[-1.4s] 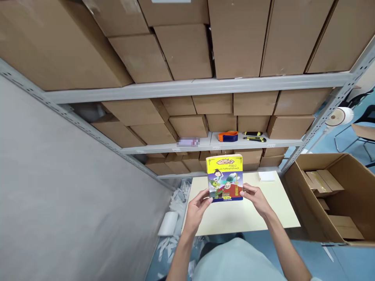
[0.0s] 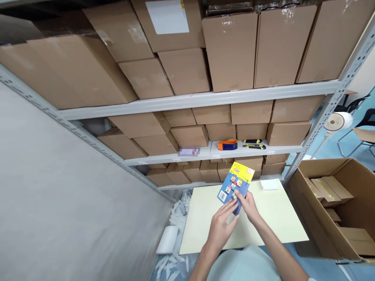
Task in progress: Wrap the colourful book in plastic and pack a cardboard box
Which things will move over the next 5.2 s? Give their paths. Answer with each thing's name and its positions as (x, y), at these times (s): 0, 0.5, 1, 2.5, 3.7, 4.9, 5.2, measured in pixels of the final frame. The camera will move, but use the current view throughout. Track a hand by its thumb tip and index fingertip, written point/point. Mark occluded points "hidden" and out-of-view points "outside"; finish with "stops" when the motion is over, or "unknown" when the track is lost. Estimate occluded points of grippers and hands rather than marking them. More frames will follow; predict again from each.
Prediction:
colourful cartoon book: (236, 187) (233, 194) (225, 187) (220, 211) (202, 197) (229, 195) (231, 212)
left hand: (238, 216)/(237, 203) (226, 202)/(228, 198) (221, 194)/(221, 192) (210, 199)/(211, 194) (194, 195)/(201, 200) (221, 199)/(221, 204) (224, 203)/(224, 203)
right hand: (236, 190)/(232, 191) (239, 198)/(233, 195) (237, 195)/(237, 182) (227, 208)/(218, 200) unknown

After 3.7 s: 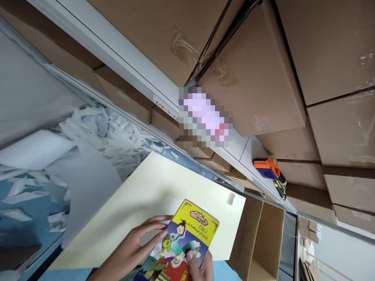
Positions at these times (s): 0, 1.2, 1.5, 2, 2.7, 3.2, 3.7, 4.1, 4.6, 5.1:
colourful cartoon book: (182, 246) (218, 254) outside (226, 255) (208, 269) (194, 267) (165, 246) (161, 203) (161, 181) (160, 183)
left hand: (168, 231)/(170, 232) outside outside outside outside outside outside/(152, 270) (142, 235)/(146, 217) (137, 209)/(141, 196) unknown

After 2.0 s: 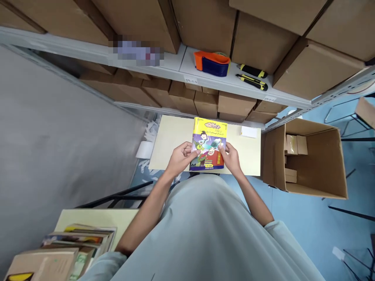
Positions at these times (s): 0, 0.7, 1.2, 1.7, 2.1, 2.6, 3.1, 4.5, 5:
colourful cartoon book: (208, 144) (185, 145) (179, 147) (179, 153) (172, 137) (171, 129) stops
translucent plastic wrapping sheet: hidden hidden hidden hidden hidden (154, 150) (154, 150) (194, 157) (210, 154)
left hand: (203, 152)/(197, 150) (158, 145)/(173, 146) (155, 164)/(162, 148) (155, 158)/(163, 154) (153, 141)/(157, 138) (155, 137)/(156, 133) unknown
right hand: (219, 146)/(219, 142) (178, 145)/(184, 142) (158, 148)/(168, 147) (174, 159)/(177, 158) (165, 147)/(170, 143) (166, 138)/(175, 135) (188, 147)/(191, 144) (232, 157)/(232, 157) (256, 160)/(256, 160)

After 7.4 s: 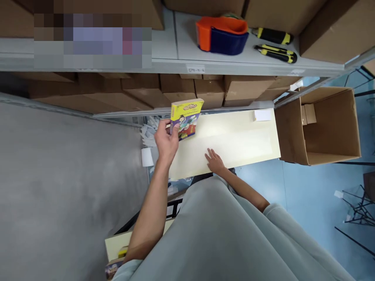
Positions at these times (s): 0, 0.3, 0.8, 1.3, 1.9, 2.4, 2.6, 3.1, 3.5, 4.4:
colourful cartoon book: (186, 119) (226, 135) (256, 141) (257, 142) (258, 141) (256, 141) (248, 141) (241, 145) stops
translucent plastic wrapping sheet: (221, 148) (221, 148) (221, 148) (215, 150) (223, 149) (229, 146) (227, 144) (227, 146) (233, 146) (233, 146)
yellow and black utility knife: (277, 53) (277, 53) (277, 53) (277, 53) (277, 53) (277, 53) (277, 53) (277, 53) (277, 53) (266, 51)
left hand: (178, 125)/(174, 123) (220, 134)/(215, 136) (250, 142)/(249, 141) (249, 143)/(249, 142) (253, 144)/(251, 141) (261, 142)/(255, 144) (242, 144)/(240, 147) (230, 148)/(230, 149) (236, 123)/(237, 119) (255, 91)/(260, 86)
right hand: (209, 164)/(205, 155) (235, 147)/(230, 147) (264, 142)/(263, 145) (271, 143)/(269, 142) (271, 142)/(270, 143) (258, 148)/(257, 148) (248, 151)/(246, 151) (246, 154)/(244, 150) (254, 129)/(251, 125) (277, 62)/(271, 51)

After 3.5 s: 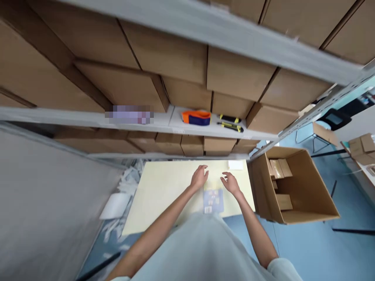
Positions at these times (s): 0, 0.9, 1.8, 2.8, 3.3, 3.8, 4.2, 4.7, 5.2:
yellow and black utility knife: (231, 126) (223, 127) (209, 207) (203, 190) (203, 201) (204, 222) (207, 231) (226, 166) (225, 125)
left hand: (207, 172)/(208, 168) (214, 148)/(219, 145) (209, 203)/(205, 212) (200, 183)/(199, 188) (200, 183)/(200, 188) (201, 183)/(200, 188) (199, 189)/(199, 194) (218, 169)/(221, 168) (228, 148)/(230, 140)
right hand: (222, 178)/(221, 174) (229, 132)/(226, 127) (207, 212)/(208, 201) (204, 192)/(207, 186) (203, 205)/(206, 197) (206, 229)/(207, 217) (206, 236)/(211, 223) (224, 172)/(228, 166) (230, 130)/(228, 126)

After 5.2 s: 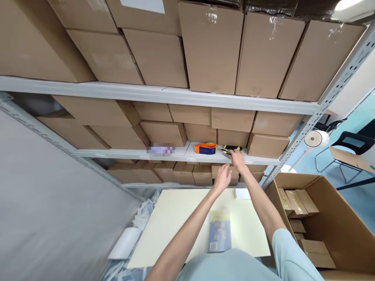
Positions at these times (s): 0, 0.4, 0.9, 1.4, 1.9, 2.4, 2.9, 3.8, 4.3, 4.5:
colourful cartoon book: (220, 232) (220, 232) (225, 228) (233, 228) (232, 229) (210, 216) (152, 220) (142, 233) (154, 226) (160, 222)
translucent plastic wrapping sheet: (219, 232) (219, 232) (224, 228) (232, 228) (231, 229) (208, 216) (151, 221) (142, 232) (154, 224) (159, 221)
yellow and black utility knife: (227, 152) (230, 154) (234, 155) stops
left hand: (230, 171)/(232, 165) (217, 204)/(218, 200) (214, 242)/(214, 236) (224, 244)/(224, 237) (223, 235)/(219, 233) (200, 213)/(199, 216) (162, 215)/(165, 217) (139, 227)/(150, 226) (150, 222)/(160, 219) (155, 219)/(165, 217)
right hand: (231, 156)/(230, 153) (234, 160)/(232, 156) (235, 231)/(237, 231) (237, 228)/(240, 230) (234, 227)/(234, 228) (213, 217)/(215, 214) (160, 227)/(171, 216) (153, 228)/(159, 232) (174, 214)/(176, 222) (178, 212)/(180, 217)

